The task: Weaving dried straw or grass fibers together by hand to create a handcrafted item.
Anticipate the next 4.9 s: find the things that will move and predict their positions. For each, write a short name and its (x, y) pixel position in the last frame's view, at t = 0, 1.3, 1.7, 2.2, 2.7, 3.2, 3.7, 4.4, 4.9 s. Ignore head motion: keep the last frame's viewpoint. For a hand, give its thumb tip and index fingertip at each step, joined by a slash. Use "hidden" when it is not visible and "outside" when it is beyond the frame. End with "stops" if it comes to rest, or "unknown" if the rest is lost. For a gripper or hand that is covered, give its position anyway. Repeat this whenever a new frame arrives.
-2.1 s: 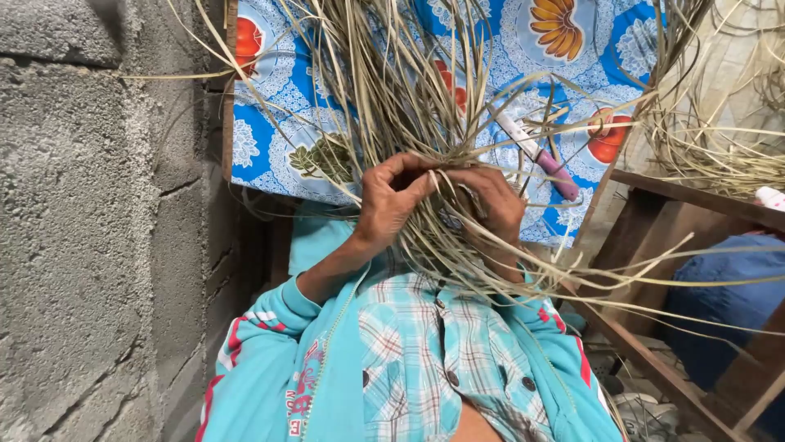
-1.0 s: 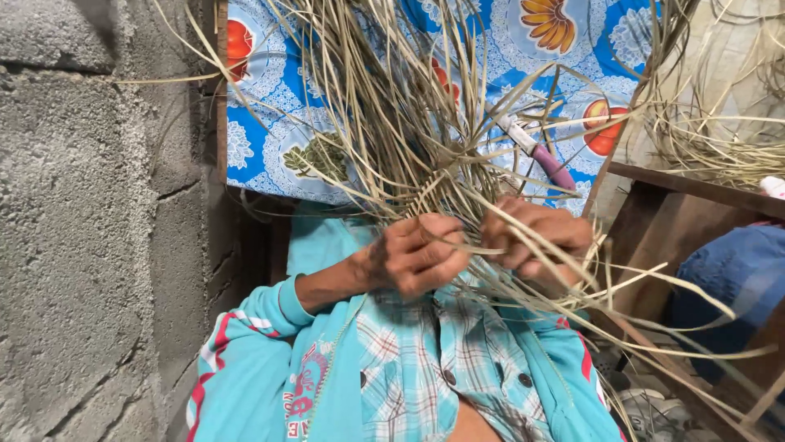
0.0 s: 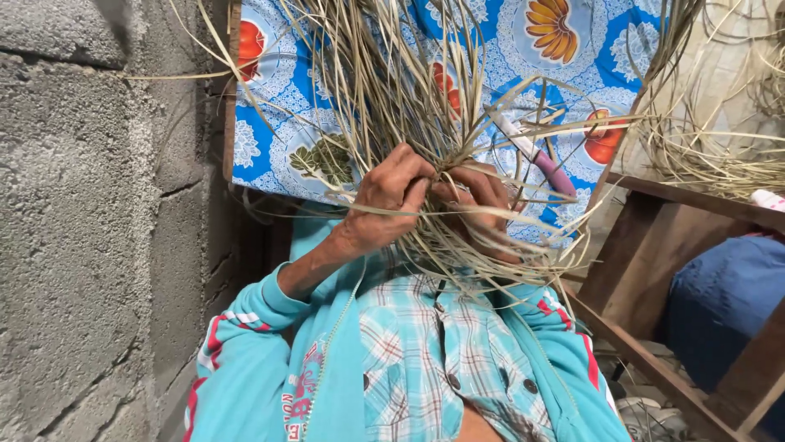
partly woven bundle of dried straw: (427, 150) (433, 156) (436, 156) (435, 158) (438, 157) stops
left hand: (426, 175)/(430, 177) (434, 187)/(441, 190) (439, 176)/(438, 180) (437, 184)/(440, 186) (445, 179)/(443, 183) (466, 191)/(451, 180) (322, 94)/(234, 52) (429, 169)/(439, 177) (444, 180)/(446, 186)
right hand: (437, 196)/(438, 185) (449, 183)/(452, 179) (528, 254)/(453, 238) (450, 196)/(451, 172) (440, 207)/(458, 198) (584, 297)/(564, 284) (491, 229)/(484, 210) (450, 182)/(454, 167) (456, 189)/(455, 183)

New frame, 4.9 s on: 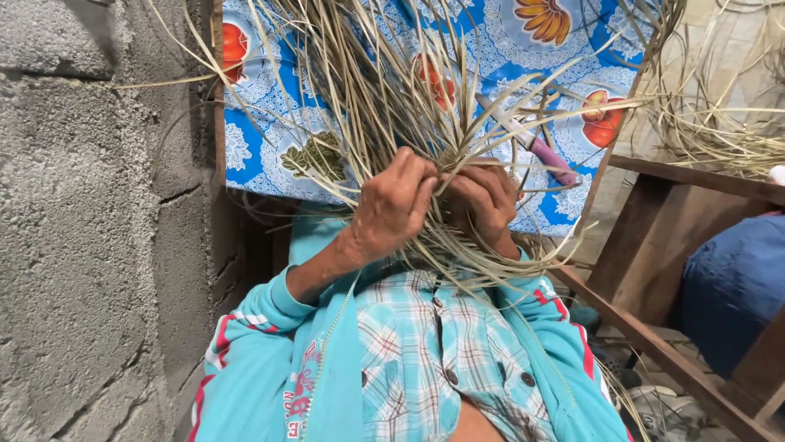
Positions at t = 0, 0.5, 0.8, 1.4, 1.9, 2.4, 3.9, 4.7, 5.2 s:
partly woven bundle of dried straw: (427, 150) (428, 147) (428, 148) (430, 149) (429, 146) (428, 148) (436, 151) (434, 141) (441, 140)
left hand: (431, 175)/(434, 181) (429, 170)/(436, 177) (430, 179)/(439, 179) (433, 172)/(437, 178) (440, 172)/(443, 173) (438, 173)/(447, 169) (454, 193)/(431, 199) (432, 159)/(433, 165) (440, 157)/(441, 159)
right hand: (441, 184)/(440, 178) (430, 185)/(439, 179) (442, 173)/(444, 171) (450, 195)/(448, 189) (568, 263)/(542, 275) (449, 181)/(446, 162) (605, 240)/(580, 243) (511, 178)/(538, 154) (473, 219)/(495, 212)

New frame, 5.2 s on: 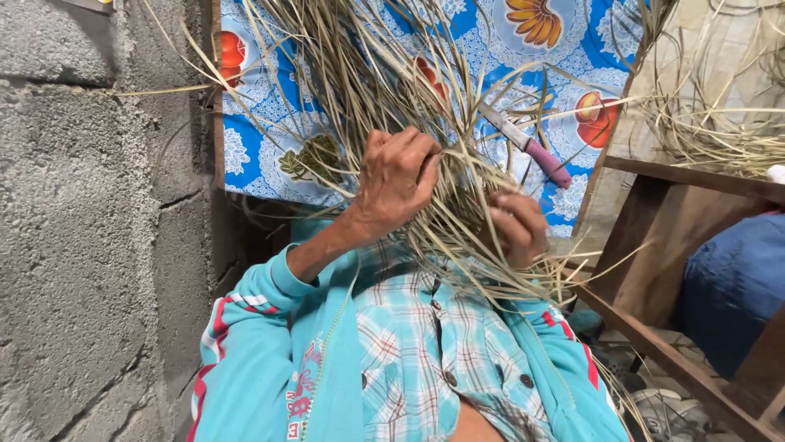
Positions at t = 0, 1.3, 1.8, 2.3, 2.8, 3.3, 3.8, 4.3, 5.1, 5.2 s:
partly woven bundle of dried straw: (435, 140) (433, 133) (435, 127) (430, 130) (434, 136) (428, 130) stops
left hand: (435, 157)/(435, 159) (447, 164)/(447, 170) (440, 152)/(451, 154) (439, 166)/(440, 165) (439, 161)/(449, 165) (439, 162)/(440, 160) (445, 158)/(445, 135) (447, 160)/(453, 153) (456, 150)/(450, 162) (456, 147)/(449, 160)
right hand: (468, 218)/(490, 211) (453, 159)/(458, 154) (464, 155)/(455, 150) (446, 153)/(450, 147) (455, 165)/(456, 165) (558, 244)/(480, 236) (455, 159)/(460, 148) (461, 159)/(465, 151) (465, 203)/(473, 198) (506, 234)/(510, 228)

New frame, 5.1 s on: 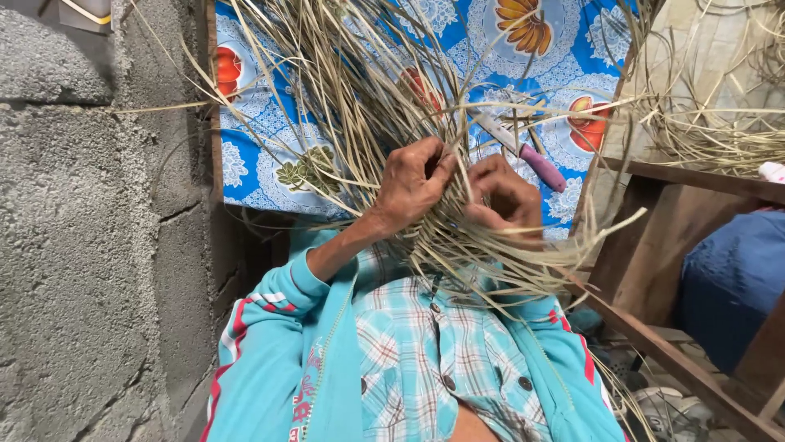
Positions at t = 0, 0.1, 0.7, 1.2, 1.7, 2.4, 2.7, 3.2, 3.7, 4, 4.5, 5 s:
partly woven bundle of dried straw: (424, 133) (424, 133) (427, 153) (436, 141) (435, 139) (431, 135) (430, 130) (434, 134) stops
left hand: (451, 157)/(446, 169) (452, 154)/(445, 167) (470, 256)/(479, 260) (449, 164)/(443, 171) (450, 165)/(449, 173) (461, 163)/(451, 174) (459, 154)/(455, 169) (451, 159)/(441, 173) (445, 169)/(439, 173) (446, 170)/(437, 176) (441, 164)/(438, 175) (439, 167)/(449, 170)
right hand: (461, 210)/(469, 205) (503, 240)/(507, 234) (558, 171)/(550, 178) (513, 156)/(513, 146) (468, 161)/(466, 158) (464, 183)/(466, 178) (464, 173)/(461, 170) (475, 176)/(466, 178) (453, 149)/(450, 156) (462, 148)/(457, 146) (466, 181)/(480, 160) (452, 169)/(465, 139)

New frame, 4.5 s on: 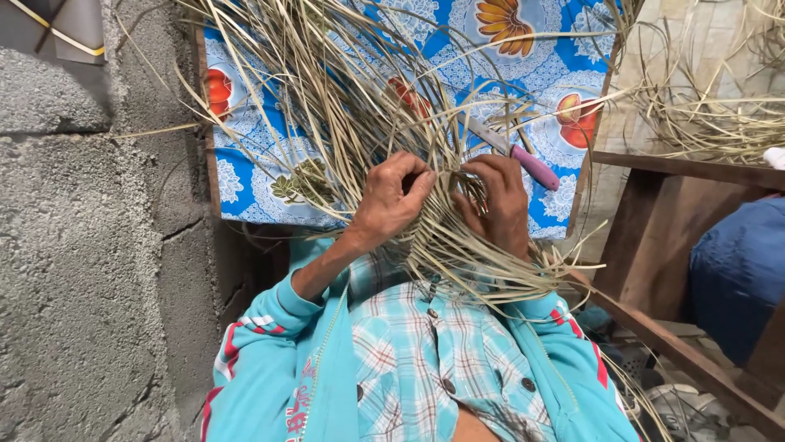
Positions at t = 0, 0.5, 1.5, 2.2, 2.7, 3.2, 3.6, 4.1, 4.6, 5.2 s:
left hand: (429, 170)/(426, 181) (426, 173)/(437, 176) (439, 174)/(445, 172) (444, 169)/(446, 171) (448, 186)/(450, 181) (449, 178)/(453, 174) (451, 173)/(449, 178) (449, 173)/(449, 175) (453, 172)/(452, 179) (459, 173)/(459, 181)
right hand: (454, 186)/(465, 164) (438, 174)/(448, 145) (455, 167)/(453, 142) (451, 181)/(452, 177) (458, 161)/(449, 156) (470, 170)/(476, 163) (728, 244)/(667, 204) (455, 163)/(456, 160) (462, 187)/(464, 181) (501, 187)/(489, 186)

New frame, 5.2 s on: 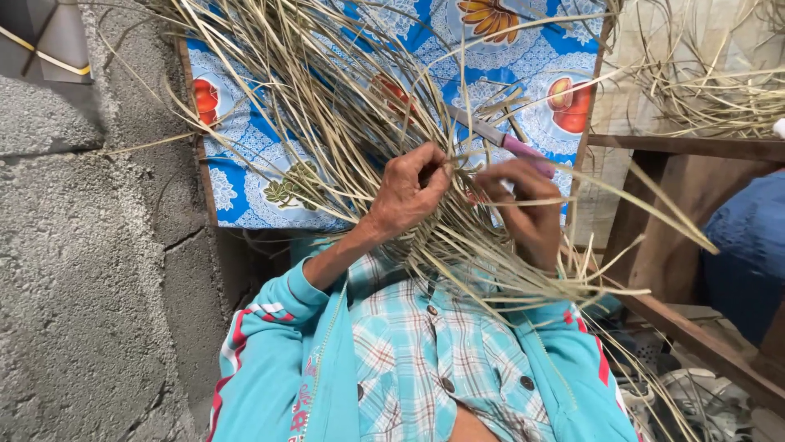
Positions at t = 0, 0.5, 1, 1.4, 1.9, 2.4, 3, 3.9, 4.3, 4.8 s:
partly woven bundle of dried straw: (412, 142) (414, 141) (410, 150) (417, 164) (421, 171) (428, 171) (421, 172) (425, 164) (421, 167) (420, 171)
left hand: (447, 168)/(447, 176) (450, 172)/(447, 181) (454, 177)/(453, 198) (464, 187)/(460, 216) (471, 202)/(466, 234) (479, 204)/(473, 233) (463, 197)/(458, 231) (464, 209)/(456, 216) (447, 216)/(446, 226) (437, 215)/(436, 226)
right hand: (488, 181)/(476, 180) (450, 151)/(453, 159) (473, 191)/(474, 183) (468, 227)/(470, 217) (467, 240)/(470, 233) (486, 227)/(487, 221) (478, 225)/(477, 219) (484, 219)/(480, 214) (481, 221)/(479, 215) (483, 223)/(480, 220)

